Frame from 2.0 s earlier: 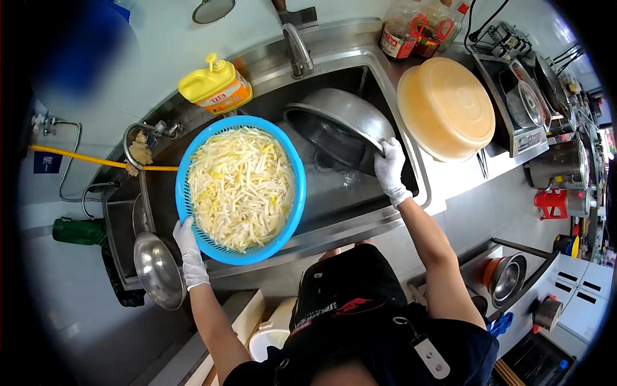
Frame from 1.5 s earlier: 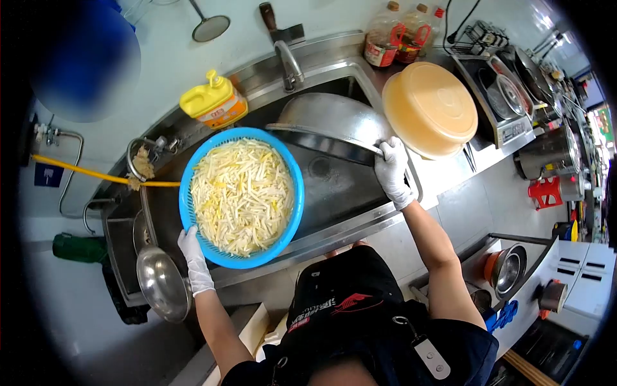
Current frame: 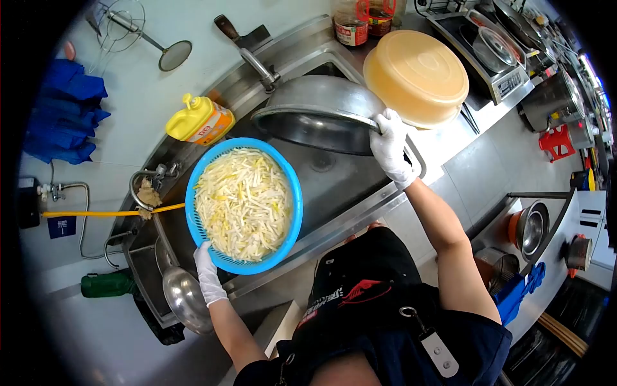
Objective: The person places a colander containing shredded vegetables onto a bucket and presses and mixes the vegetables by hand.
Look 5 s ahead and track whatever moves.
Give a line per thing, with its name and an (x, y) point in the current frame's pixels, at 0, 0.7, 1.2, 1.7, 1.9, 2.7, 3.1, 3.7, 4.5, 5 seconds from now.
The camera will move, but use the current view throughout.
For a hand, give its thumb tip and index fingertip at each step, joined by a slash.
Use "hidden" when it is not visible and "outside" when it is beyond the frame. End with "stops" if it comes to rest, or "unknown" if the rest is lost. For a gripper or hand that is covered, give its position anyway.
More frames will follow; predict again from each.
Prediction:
blue plastic colander: (244, 206) (244, 206) (246, 205) (246, 206) (245, 205) (243, 209) (241, 216) (239, 217) (228, 216) (228, 214)
large steel basin: (320, 115) (317, 115) (319, 118) (325, 112) (325, 112) (321, 120) (320, 122) (315, 139) (320, 153) (320, 153)
pile of shredded pale vegetables: (243, 205) (244, 206) (246, 204) (246, 204) (245, 204) (242, 207) (241, 215) (239, 215) (225, 211) (220, 210)
right hand: (374, 130)/(370, 124) (372, 128)/(367, 122) (373, 130)/(368, 124) (375, 127)/(372, 123) (373, 126)/(371, 123) (364, 125)/(362, 116) (358, 124)/(359, 115) (352, 146)/(350, 145) (421, 191)/(415, 196) (365, 193)/(365, 193)

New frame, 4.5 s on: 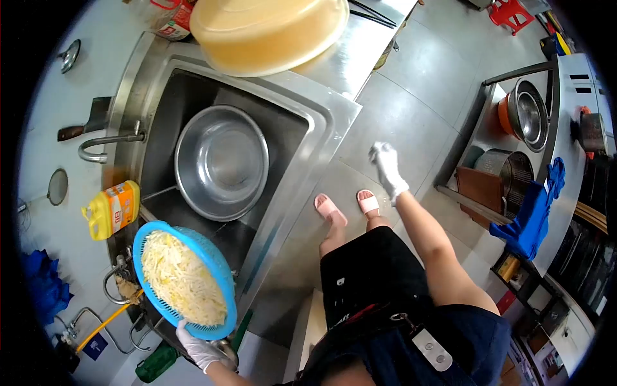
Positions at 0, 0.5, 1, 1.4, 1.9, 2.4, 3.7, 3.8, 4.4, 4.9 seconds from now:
blue plastic colander: (187, 280) (187, 281) (190, 278) (186, 272) (193, 274) (189, 286) (195, 298) (194, 297) (194, 288) (206, 278)
red plastic bucket: hidden (313, 167) (350, 181) (371, 193) stops
pile of shredded pale vegetables: (182, 278) (174, 285) (181, 280) (184, 270) (193, 272) (188, 283) (194, 294) (193, 295) (192, 290) (202, 280)
left hand: (185, 318)/(188, 310) (185, 317)/(189, 311) (191, 317)/(194, 306) (178, 315)/(178, 307) (173, 309)/(171, 301) (149, 324)/(147, 312) (152, 320)/(150, 309) (149, 317)/(149, 306) (148, 301)/(149, 290) (162, 284)/(163, 275)
right hand: (374, 141)/(370, 150) (318, 162)/(319, 162) (386, 195)/(384, 194) (366, 199)/(362, 190) (224, 239)/(223, 226) (234, 245)/(234, 236) (260, 299)/(261, 285) (264, 302)/(266, 288) (272, 298)/(286, 283) (276, 299)/(295, 297)

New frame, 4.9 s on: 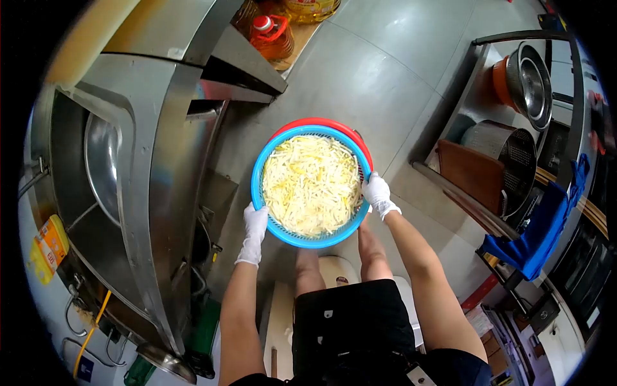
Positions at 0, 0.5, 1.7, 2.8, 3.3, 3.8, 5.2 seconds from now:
blue plastic colander: (311, 186) (312, 185) (321, 175) stops
pile of shredded pale vegetables: (311, 185) (311, 184) (316, 173) (322, 177) stops
left hand: (266, 207)/(267, 200) (268, 205)/(267, 201) (308, 150)/(307, 133) (317, 161)/(316, 152) (318, 158)/(316, 151) (318, 159)/(316, 151) (294, 158)/(292, 151)
right hand: (364, 179)/(372, 178) (364, 181)/(372, 180) (312, 152)/(312, 135) (320, 167)/(321, 153) (320, 166)/(320, 154) (320, 167)/(320, 156) (310, 152)/(317, 138)

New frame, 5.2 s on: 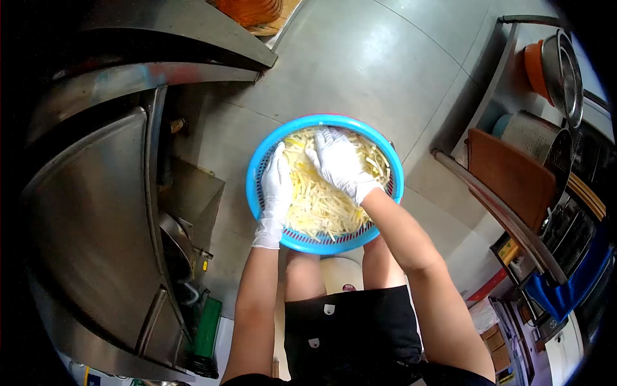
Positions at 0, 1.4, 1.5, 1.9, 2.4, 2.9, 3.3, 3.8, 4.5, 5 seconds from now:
left hand: (285, 160)/(282, 147) (322, 179)/(316, 170) (320, 177)/(316, 169) (318, 170)/(312, 163) (316, 166)/(309, 161) (316, 162)/(307, 160) (313, 160)/(306, 160) (311, 159)/(305, 161) (309, 157)/(304, 160) (309, 154)/(302, 154)
right hand: (309, 150)/(319, 127) (328, 192)/(330, 169) (326, 190)/(328, 167) (326, 186)/(326, 165) (324, 180)/(326, 164) (323, 174)/(327, 162) (321, 171)/(325, 160) (320, 168)/(324, 159) (319, 168)/(324, 159) (317, 163)/(324, 155)

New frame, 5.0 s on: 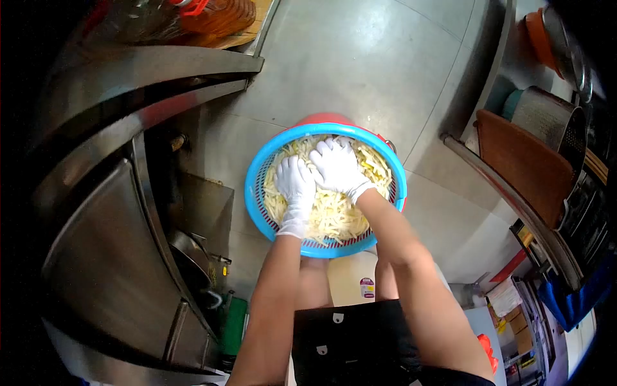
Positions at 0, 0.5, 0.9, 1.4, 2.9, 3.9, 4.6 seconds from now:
left hand: (304, 161)/(298, 160) (284, 182)/(278, 163) (286, 156)/(289, 147) (316, 181)/(307, 166) (322, 183)/(317, 178) (318, 179)/(314, 175) (318, 176)/(313, 176)
right hand: (312, 171)/(319, 161) (301, 178)/(301, 168) (294, 152)/(305, 141) (315, 186)/(319, 167) (328, 191)/(332, 178) (325, 185)/(332, 177) (324, 183)/(332, 175)

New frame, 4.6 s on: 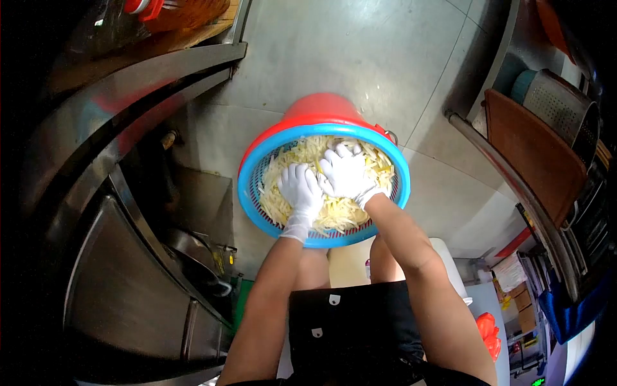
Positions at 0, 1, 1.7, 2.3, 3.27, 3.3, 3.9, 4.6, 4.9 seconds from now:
pile of shredded pale vegetables: (326, 185) (325, 187) (325, 188) (325, 188) (325, 188) (325, 188) (325, 187) (336, 194) (329, 184)
left hand: (313, 170)/(308, 170) (313, 168)/(307, 167) (313, 167)/(306, 164) (313, 166)/(305, 163) (310, 163)/(304, 165) (309, 163)/(304, 165) (309, 162)/(303, 162) (298, 173)/(292, 157) (275, 179)/(281, 161)
right hand: (320, 178)/(328, 168) (317, 174)/(324, 164) (315, 173)/(323, 161) (315, 173)/(323, 161) (314, 172)/(320, 159) (314, 172)/(320, 159) (313, 173)/(319, 160) (335, 211)/(350, 181) (375, 188)/(384, 175)

